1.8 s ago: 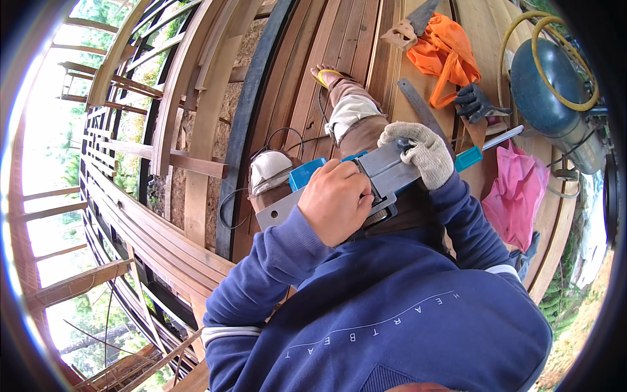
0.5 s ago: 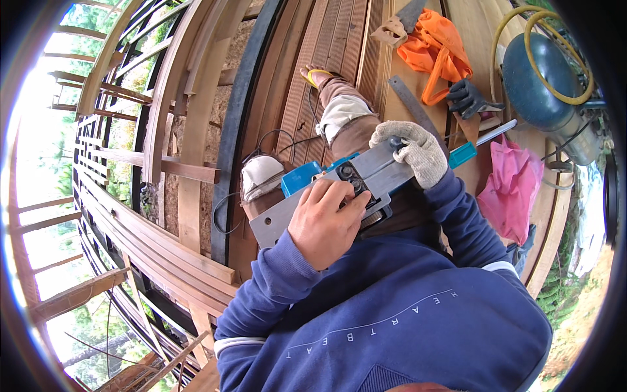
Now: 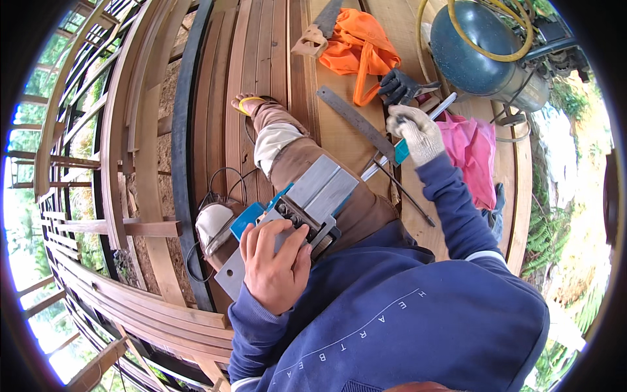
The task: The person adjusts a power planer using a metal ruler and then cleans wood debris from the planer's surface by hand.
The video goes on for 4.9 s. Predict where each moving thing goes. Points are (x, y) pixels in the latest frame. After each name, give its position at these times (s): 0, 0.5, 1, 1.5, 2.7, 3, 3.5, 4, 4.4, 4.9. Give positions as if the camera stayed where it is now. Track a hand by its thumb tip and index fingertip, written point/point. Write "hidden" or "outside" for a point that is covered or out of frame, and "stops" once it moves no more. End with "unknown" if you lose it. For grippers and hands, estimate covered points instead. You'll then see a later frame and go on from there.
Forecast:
blue and silver power planer: (292, 214) (290, 207) (283, 219) (285, 221) (286, 225) stops
rusty T-handle socket wrench: (400, 187) (389, 169) (409, 172) (302, 210) (249, 235) (217, 252) (222, 220) (271, 200) (291, 210) (317, 154)
left hand: (303, 250)/(304, 230) (303, 243)/(297, 224) (308, 240)/(294, 220) (318, 238)/(292, 211) (321, 236)/(297, 204) (322, 236)/(295, 207) (323, 237)/(295, 206) (324, 238)/(296, 208) (327, 239)/(299, 210) (327, 238)/(292, 203)
right hand: (399, 131)/(392, 118) (397, 180)/(394, 173) (421, 132)/(411, 97) unknown

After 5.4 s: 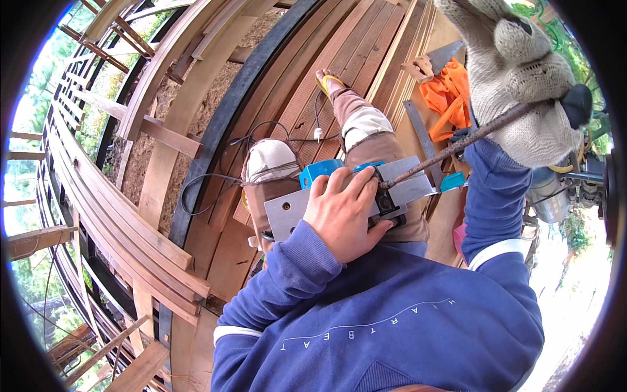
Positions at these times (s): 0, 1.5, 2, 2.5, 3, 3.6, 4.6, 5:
rusty T-handle socket wrench: (485, 130) (485, 150) (480, 136) (479, 120) (452, 120) (476, 138) (508, 162) (489, 144)
left hand: (384, 224)/(372, 179) (387, 229)/(375, 184) (384, 229)/(371, 171) (387, 229)/(373, 166) (388, 229)/(374, 168) (387, 231)/(375, 172) (384, 224)/(370, 177) (382, 226)/(370, 178)
right hand: (577, 99)/(534, 54) (580, 104)/(544, 35) (559, 92)/(534, 34) (552, 80)/(514, 38) (507, 30)/(496, 18) (567, 98)/(553, 58) (590, 113)/(569, 71) (574, 101)/(554, 57)

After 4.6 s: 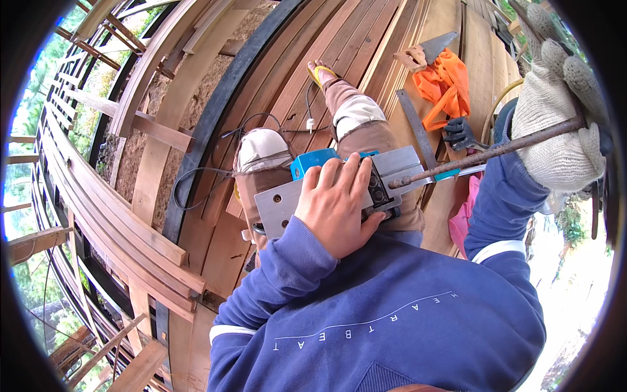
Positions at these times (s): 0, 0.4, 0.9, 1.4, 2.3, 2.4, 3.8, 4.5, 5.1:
rusty T-handle socket wrench: (505, 149) (485, 129) (449, 104) (458, 108) (502, 118) (497, 116) (461, 77) (446, 84) (485, 109)
left hand: (377, 213)/(363, 165) (376, 215)/(363, 165) (378, 214)/(364, 163) (377, 228)/(366, 171) (382, 220)/(359, 157) (382, 220)/(358, 158) (384, 220)/(360, 156) (385, 227)/(361, 159) (386, 225)/(362, 153)
right hand: (588, 100)/(566, 58) (571, 86)/(550, 42) (510, 29)/outside (502, 51)/(493, 3) unknown

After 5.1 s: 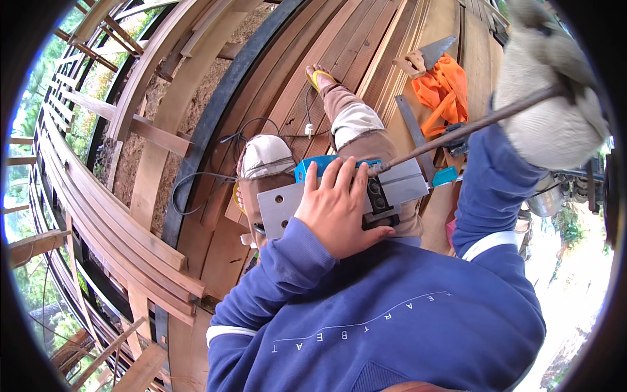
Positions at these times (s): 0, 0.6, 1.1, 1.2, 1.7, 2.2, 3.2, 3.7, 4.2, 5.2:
rusty T-handle socket wrench: (485, 122) (491, 146) (484, 146) (485, 147) (466, 137) (476, 153) (479, 145) (469, 137) (514, 151) (430, 221)
left hand: (386, 234)/(363, 164) (378, 233)/(364, 164) (378, 230)/(365, 164) (378, 231)/(365, 164) (380, 232)/(367, 169) (377, 228)/(365, 166) (378, 230)/(365, 168) (380, 235)/(369, 173) (374, 230)/(371, 166) (370, 238)/(373, 205)
right hand: (568, 68)/(557, 57) (562, 86)/(549, 78) (550, 91)/(539, 87) (549, 93)/(539, 89) (534, 88)/(527, 78) (536, 76)/(512, 42) (568, 122)/(537, 83) (563, 121)/(533, 108) (593, 146)/(571, 127) (426, 224)/(430, 222)

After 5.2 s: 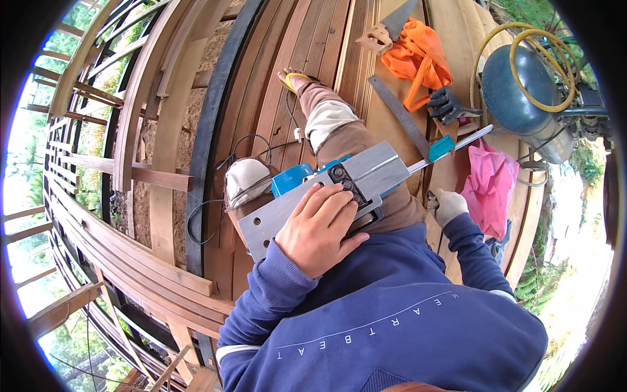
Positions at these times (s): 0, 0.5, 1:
right hand: (433, 202)/(438, 198) (440, 164)/(437, 139) (436, 145)/(430, 131)

